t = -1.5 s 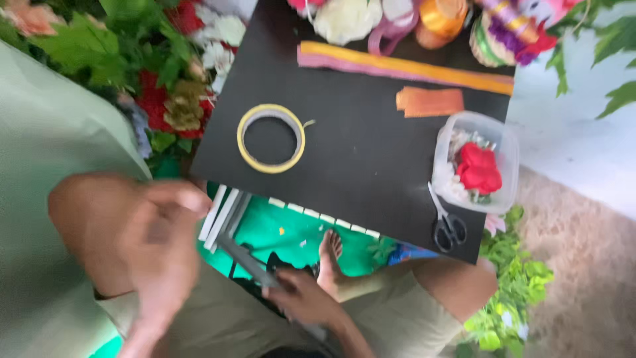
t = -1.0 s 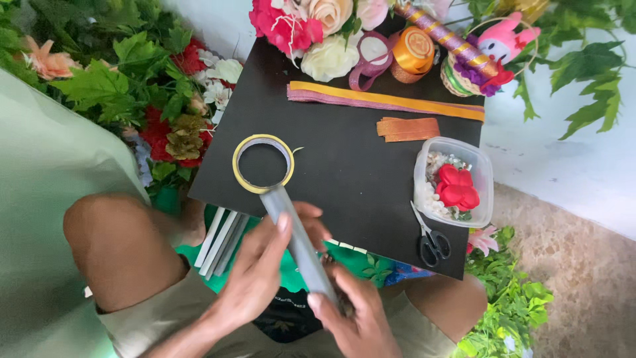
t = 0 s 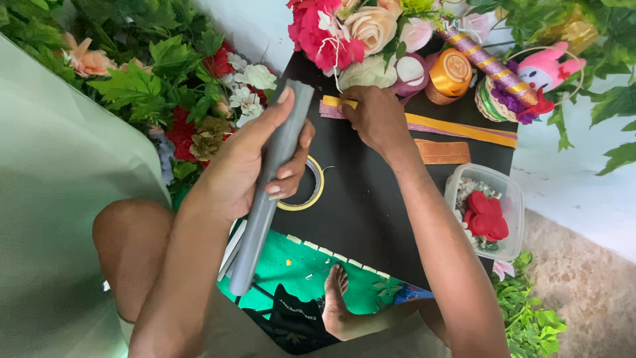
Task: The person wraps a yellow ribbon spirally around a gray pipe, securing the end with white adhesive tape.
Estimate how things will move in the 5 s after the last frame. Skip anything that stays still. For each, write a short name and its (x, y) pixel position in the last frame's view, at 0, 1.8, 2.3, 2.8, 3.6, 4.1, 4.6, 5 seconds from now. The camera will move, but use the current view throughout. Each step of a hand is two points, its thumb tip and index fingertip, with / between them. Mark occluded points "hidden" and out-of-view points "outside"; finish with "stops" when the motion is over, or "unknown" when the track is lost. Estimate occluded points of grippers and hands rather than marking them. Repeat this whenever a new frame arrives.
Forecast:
gray pipe: (269, 189) (301, 216) (315, 224) (340, 253) (346, 256) (353, 253) (351, 259) (351, 259)
yellow satin ribbon: (422, 122) (548, 137) (491, 266) outside (481, 297) (476, 290) (458, 292) (457, 290)
left hand: (287, 93)/(305, 147) (338, 126)/(338, 174) (358, 132)/(358, 183) (400, 173)/(393, 216) (406, 200)/(397, 241) (417, 213)/(399, 245) (414, 215)/(404, 250) (413, 217)/(400, 248)
right hand: (345, 107)/(341, 104) (626, 132)/(624, 114) unknown

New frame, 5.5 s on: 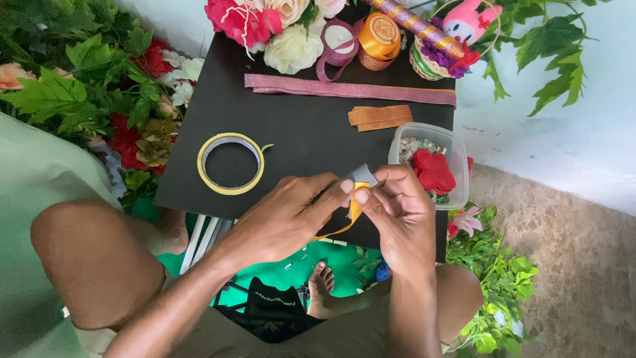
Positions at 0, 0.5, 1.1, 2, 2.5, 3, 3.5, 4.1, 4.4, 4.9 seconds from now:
gray pipe: (298, 227) (298, 225) (298, 222) (295, 220) (282, 218) (280, 227) (276, 230) stops
yellow satin ribbon: (354, 214) (354, 214) (351, 214) (348, 211) (343, 213) (343, 223) (354, 224) (347, 221) stops
small strip of white tape: (340, 243) (340, 243) (340, 243) (340, 243) (340, 243) (338, 245) (387, 219) (368, 188) stops
left hand: (343, 181)/(340, 216) (348, 180)/(343, 216) (353, 183)/(342, 208) (350, 177)/(341, 208) (349, 181)/(306, 200) (352, 198)/(320, 219) (360, 214)/(331, 228) (360, 202)/(318, 224) stops
right hand: (358, 192)/(372, 177) (359, 192)/(375, 176) (367, 190)/(375, 177) (360, 192)/(377, 163) (344, 253)/(340, 257) (344, 245)/(340, 252) (391, 220)/(398, 216) (365, 199)/(369, 199) stops

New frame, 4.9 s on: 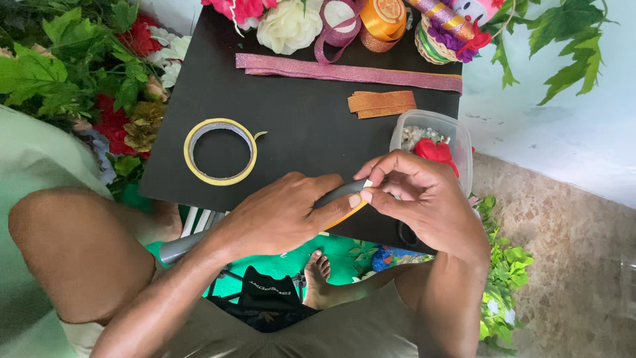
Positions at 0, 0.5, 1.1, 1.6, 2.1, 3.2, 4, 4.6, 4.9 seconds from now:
gray pipe: (268, 220) (269, 219) (267, 225) (265, 225) (266, 227) (289, 225) (297, 230) (300, 235) (300, 239)
yellow satin ribbon: (348, 214) (360, 207) (365, 199) (362, 202) (366, 201) (356, 208) (364, 213) (369, 213) (370, 213)
small strip of white tape: (368, 184) (367, 184) (370, 189) (366, 187) (370, 197) (355, 156) hidden hidden hidden
left hand: (362, 198)/(318, 219) (359, 201)/(332, 214) (357, 203)/(335, 206) (359, 202)/(333, 208) (357, 207)/(333, 207) (342, 167)/(347, 200) (345, 145)/(339, 204) stops
right hand: (367, 195)/(374, 190) (366, 197)/(361, 160) (366, 171)/(357, 183) (365, 199)/(353, 179) (366, 184)/(355, 185) (344, 186)/(345, 194) (350, 183)/(348, 201) (352, 181)/(352, 196) (350, 182)/(346, 193)

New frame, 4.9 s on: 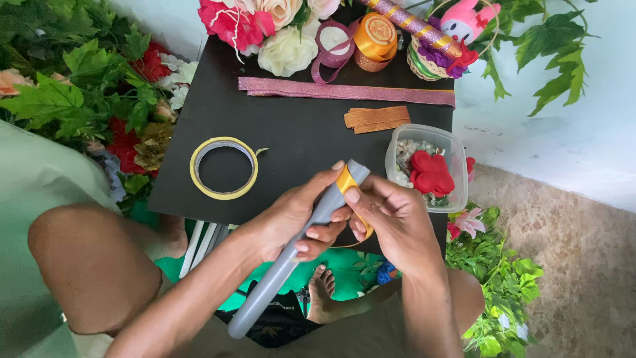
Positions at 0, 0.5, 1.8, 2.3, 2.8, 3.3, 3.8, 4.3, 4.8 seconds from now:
gray pipe: (298, 249) (303, 239) (304, 246) (315, 227) (311, 227) (312, 232) (312, 238) (317, 221) (316, 219)
yellow satin ribbon: (365, 222) (371, 234) (364, 218) (373, 223) (369, 216) (369, 215) (369, 218) (368, 218) (365, 212)
small strip of white tape: hidden hidden hidden hidden hidden hidden (369, 161) (372, 159) (362, 147)
right hand: (345, 192)/(342, 204) (347, 191)/(344, 201) (347, 199)/(342, 184) (352, 188)/(347, 189) (352, 191)/(351, 205) (351, 189)/(351, 205) (349, 192)/(340, 197) (350, 187)/(344, 186) (348, 187)/(344, 200)

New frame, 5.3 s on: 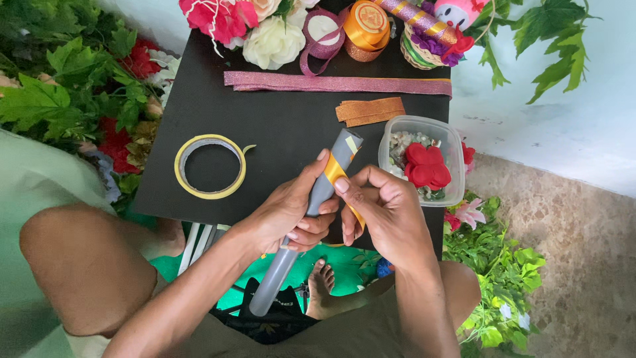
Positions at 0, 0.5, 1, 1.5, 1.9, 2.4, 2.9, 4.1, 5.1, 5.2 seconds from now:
gray pipe: (305, 223) (303, 223) (303, 231) (316, 213) (312, 211) (307, 209) (307, 210) (319, 207) (313, 206) (313, 207)
small strip of white tape: (351, 144) (352, 142) (353, 147) (363, 143) (355, 136) (351, 131) (347, 126) (360, 128) hidden hidden
left hand: (325, 145)/(325, 210) (333, 150)/(326, 208) (328, 153)/(321, 215) (343, 162)/(341, 219) (338, 157)/(330, 214) (332, 150)/(326, 210) (327, 144)/(325, 207) (344, 161)/(340, 214) (333, 149)/(326, 208) (332, 149)/(325, 206)
right hand: (336, 187)/(336, 203) (339, 185)/(340, 203) (337, 187)/(338, 191) (344, 182)/(341, 193) (342, 183)/(336, 185) (341, 186)/(339, 200) (340, 187)/(338, 205) (346, 185)/(342, 192) (343, 183)/(342, 199) (342, 183)/(341, 198)

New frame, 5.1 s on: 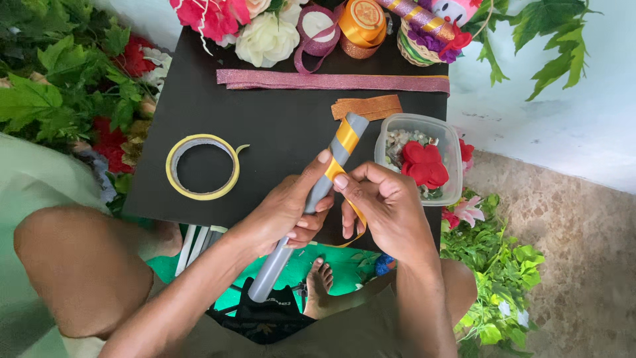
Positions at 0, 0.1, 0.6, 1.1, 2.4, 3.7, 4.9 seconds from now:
gray pipe: (308, 207) (308, 208) (308, 215) (317, 203) (308, 204) (312, 195) (319, 198)
left hand: (328, 149)/(321, 209) (327, 149)/(320, 207) (328, 149)/(317, 214) (335, 157)/(336, 211) (325, 147)/(317, 209) (330, 153)/(330, 206) (341, 158)/(345, 213)

